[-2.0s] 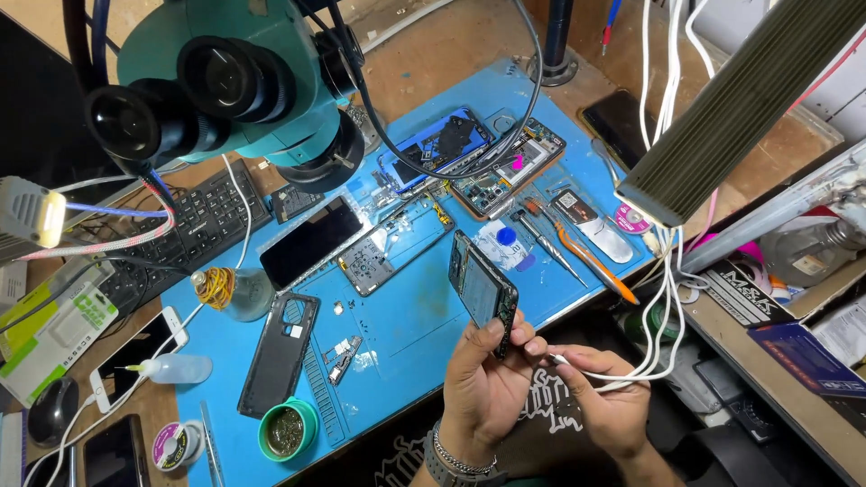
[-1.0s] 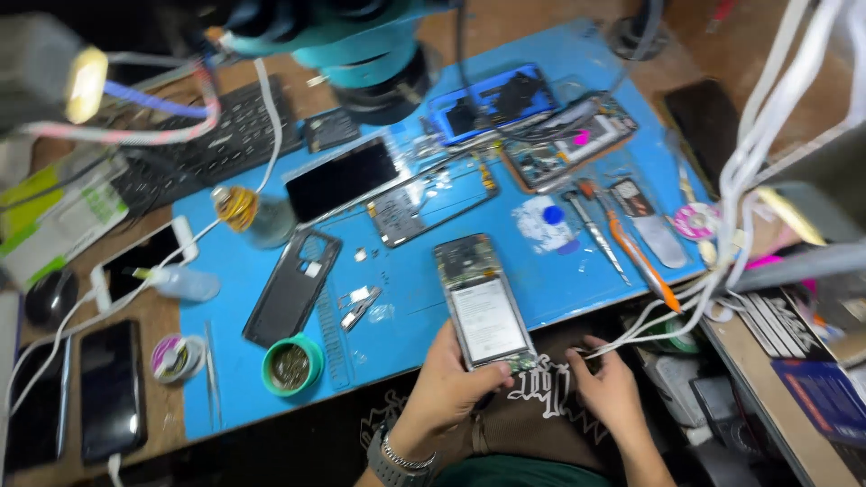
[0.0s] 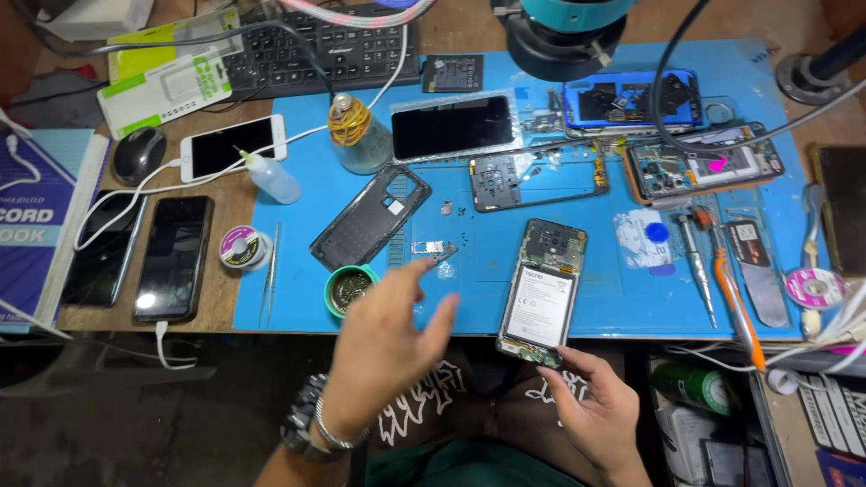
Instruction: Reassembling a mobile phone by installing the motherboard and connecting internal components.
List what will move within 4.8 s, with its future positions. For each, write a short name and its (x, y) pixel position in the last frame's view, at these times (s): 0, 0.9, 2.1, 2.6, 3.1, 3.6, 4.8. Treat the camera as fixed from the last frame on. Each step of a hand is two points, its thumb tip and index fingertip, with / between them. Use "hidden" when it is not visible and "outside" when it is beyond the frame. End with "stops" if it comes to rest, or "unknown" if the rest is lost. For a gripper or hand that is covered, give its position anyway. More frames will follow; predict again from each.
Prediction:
black phone midframe: (539, 177) (555, 173) (551, 301) (590, 296) (559, 288) (551, 284) (543, 285)
left hand: (457, 303)/(438, 262) (489, 210)/(489, 212) (535, 207)/(535, 228) (557, 198)/(565, 197) (505, 359)/(523, 341) (504, 350)/(513, 342) (512, 349)/(517, 352)
right hand: (544, 374)/(562, 351) (578, 367)/(589, 354) (568, 387)/(660, 311) (625, 364)/(639, 347) (549, 365)/(549, 365) (541, 362)/(546, 355) (548, 360)/(541, 356)

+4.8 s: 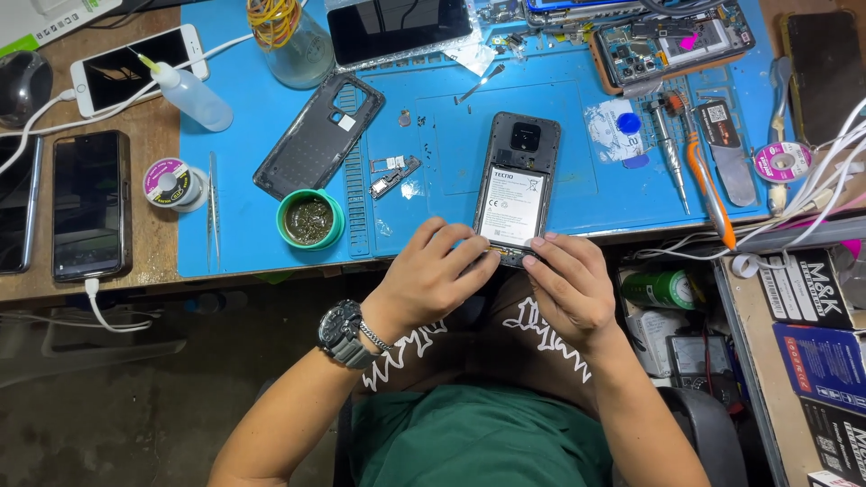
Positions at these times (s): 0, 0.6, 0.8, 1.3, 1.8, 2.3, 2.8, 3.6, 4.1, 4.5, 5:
opened Tecno phone with exposed battery: (516, 189) (544, 152) (546, 151) (526, 188) (517, 200) (512, 200) (512, 200) (512, 200) (512, 200) (512, 200) (523, 220)
black phone midframe: (517, 187) (547, 148) (549, 147) (529, 183) (524, 194) (424, 29) (501, 19) (458, 88) (463, 95) (467, 88) (469, 84)
left hand: (490, 256)/(495, 258) (540, 180)/(551, 175) (539, 183)/(551, 181) (504, 250)/(510, 247) (488, 268)/(491, 262) (415, 105)/(414, 108) (475, 88)/(472, 84) (394, 98)/(374, 80) (389, 98)/(393, 105) (407, 122)/(407, 127) (408, 120)/(409, 122)
right hand: (527, 265)/(520, 261) (591, 186)/(592, 174) (587, 189)/(591, 178) (550, 258)/(554, 237) (533, 280)/(545, 251) (560, 258)/(580, 228) (564, 256)/(576, 229) (563, 255)/(574, 231) (534, 280)/(557, 241) (549, 267)/(531, 248) (560, 286)/(541, 270)

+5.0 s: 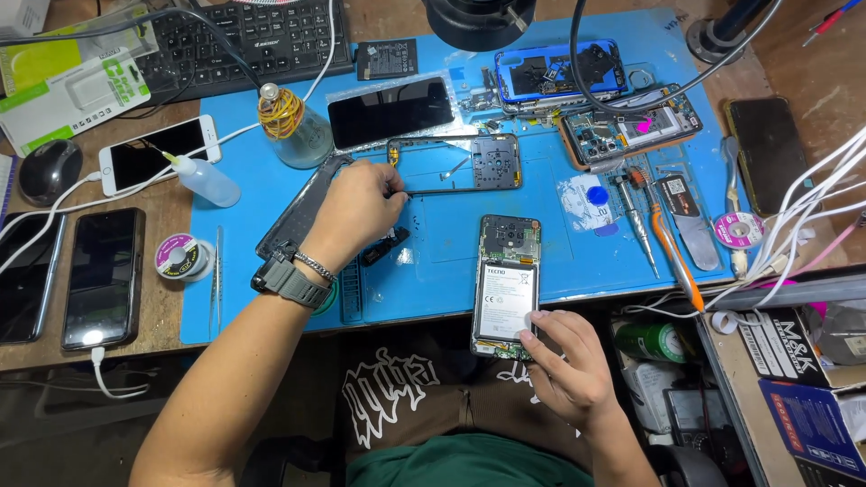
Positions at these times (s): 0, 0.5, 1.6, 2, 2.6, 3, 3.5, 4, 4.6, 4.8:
opened Tecno phone with exposed battery: (507, 285) (506, 288) (512, 287) (511, 284) (512, 281) (516, 284) (517, 290) (519, 293) (496, 317) (494, 319)
left hand: (401, 195)/(402, 196) (484, 282)/(482, 275) (517, 371)/(517, 314) (526, 375)/(521, 318) (525, 366)/(521, 309) (522, 370)/(527, 316) (524, 382)/(528, 321) (525, 381)/(528, 319) (495, 323)/(495, 280) (489, 310)/(494, 279)
right hand: (545, 347)/(525, 335) (513, 367)/(546, 322) (536, 385)/(519, 359) (538, 375)/(520, 353) (540, 365)/(518, 343) (541, 371)/(519, 363) (540, 380)/(524, 375) (539, 377)/(523, 371) (530, 389)/(510, 377) (523, 390)/(510, 395)

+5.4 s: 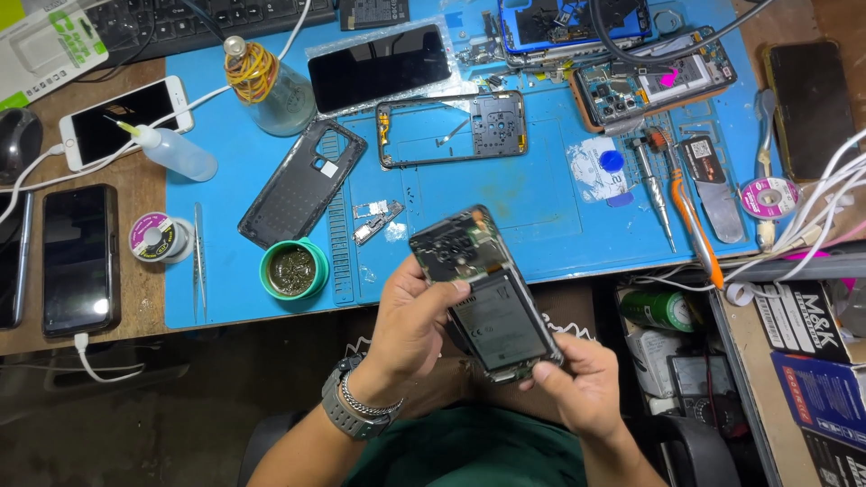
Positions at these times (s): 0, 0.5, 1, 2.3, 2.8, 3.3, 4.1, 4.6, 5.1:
opened Tecno phone with exposed battery: (486, 292) (512, 316) (488, 385) (520, 382) (514, 394) (516, 407) (516, 409) (511, 405) (502, 384)
left hand: (464, 285)/(461, 260) (433, 308)/(430, 302) (476, 380)/(481, 374) (486, 391)/(495, 389) (482, 404)/(493, 403) (491, 413)/(489, 417) (484, 416)/(479, 402) (487, 410)/(486, 381) (500, 400)/(498, 364)
right hand: (536, 364)/(522, 365) (590, 340)/(571, 319) (534, 356)/(524, 332) (527, 406)/(531, 394) (533, 424)/(530, 411) (527, 430)/(529, 424) (523, 434)/(528, 422) (525, 430)/(532, 416) (522, 385)/(523, 371)

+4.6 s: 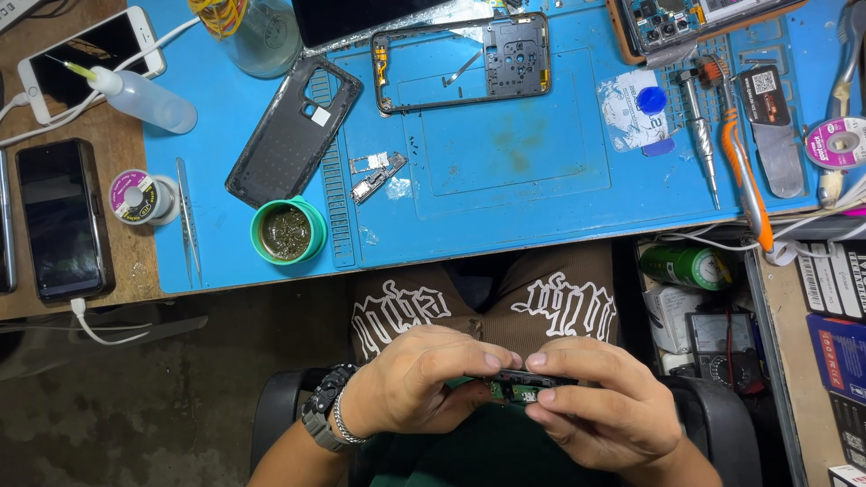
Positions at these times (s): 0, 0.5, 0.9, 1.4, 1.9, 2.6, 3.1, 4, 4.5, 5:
opened Tecno phone with exposed battery: (522, 384) (512, 359) (495, 377) (493, 385) (486, 388) (509, 408) (525, 420) (480, 388) (469, 390) (469, 384)
orange toothbrush: (740, 157) (740, 157) (740, 157) (740, 157) (740, 157) (740, 157) (740, 157) (761, 139) (556, 318) (557, 298)
left hand: (495, 389)/(494, 361) (510, 377)/(509, 339) (493, 342)/(508, 327) (489, 346)/(486, 355) (485, 342)/(489, 348) (518, 344)/(527, 336) (525, 368)/(533, 357) (499, 325)/(510, 329) (487, 312)/(508, 296) (487, 315)/(499, 304)
right hand: (537, 410)/(544, 396) (534, 360)/(536, 345) (524, 337)/(522, 326) (509, 349)/(505, 338) (511, 348)/(497, 336) (547, 337)/(539, 323) (557, 357)/(544, 340) (767, 184)/(782, 162) (605, 339)/(576, 324) (602, 310)/(585, 309)

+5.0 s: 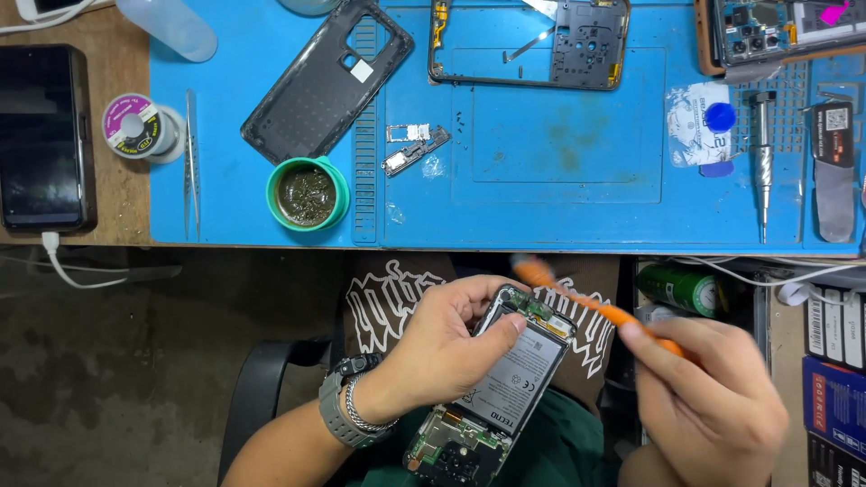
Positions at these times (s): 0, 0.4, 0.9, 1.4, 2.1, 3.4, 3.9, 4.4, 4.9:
opened Tecno phone with exposed battery: (495, 390) (488, 395) (494, 396) (488, 393) (507, 400) (492, 397) (504, 305) (467, 284) (324, 382)
orange toothbrush: (609, 314) (588, 336) (643, 296) outside (807, 178) hidden hidden hidden hidden
left hand: (524, 320)/(537, 309) (518, 318)/(532, 298) (521, 327)/(539, 318) (510, 319)/(522, 296) (512, 336)/(524, 335) (494, 369)/(501, 355) (501, 302)/(517, 301) (363, 261)/(367, 255) (265, 427)/(242, 431)
right hand: (645, 332)/(629, 329) (618, 355)/(609, 351) (675, 328)/(679, 320) (859, 290)/outside (601, 332)/(590, 309) (512, 362)/(513, 367) unknown

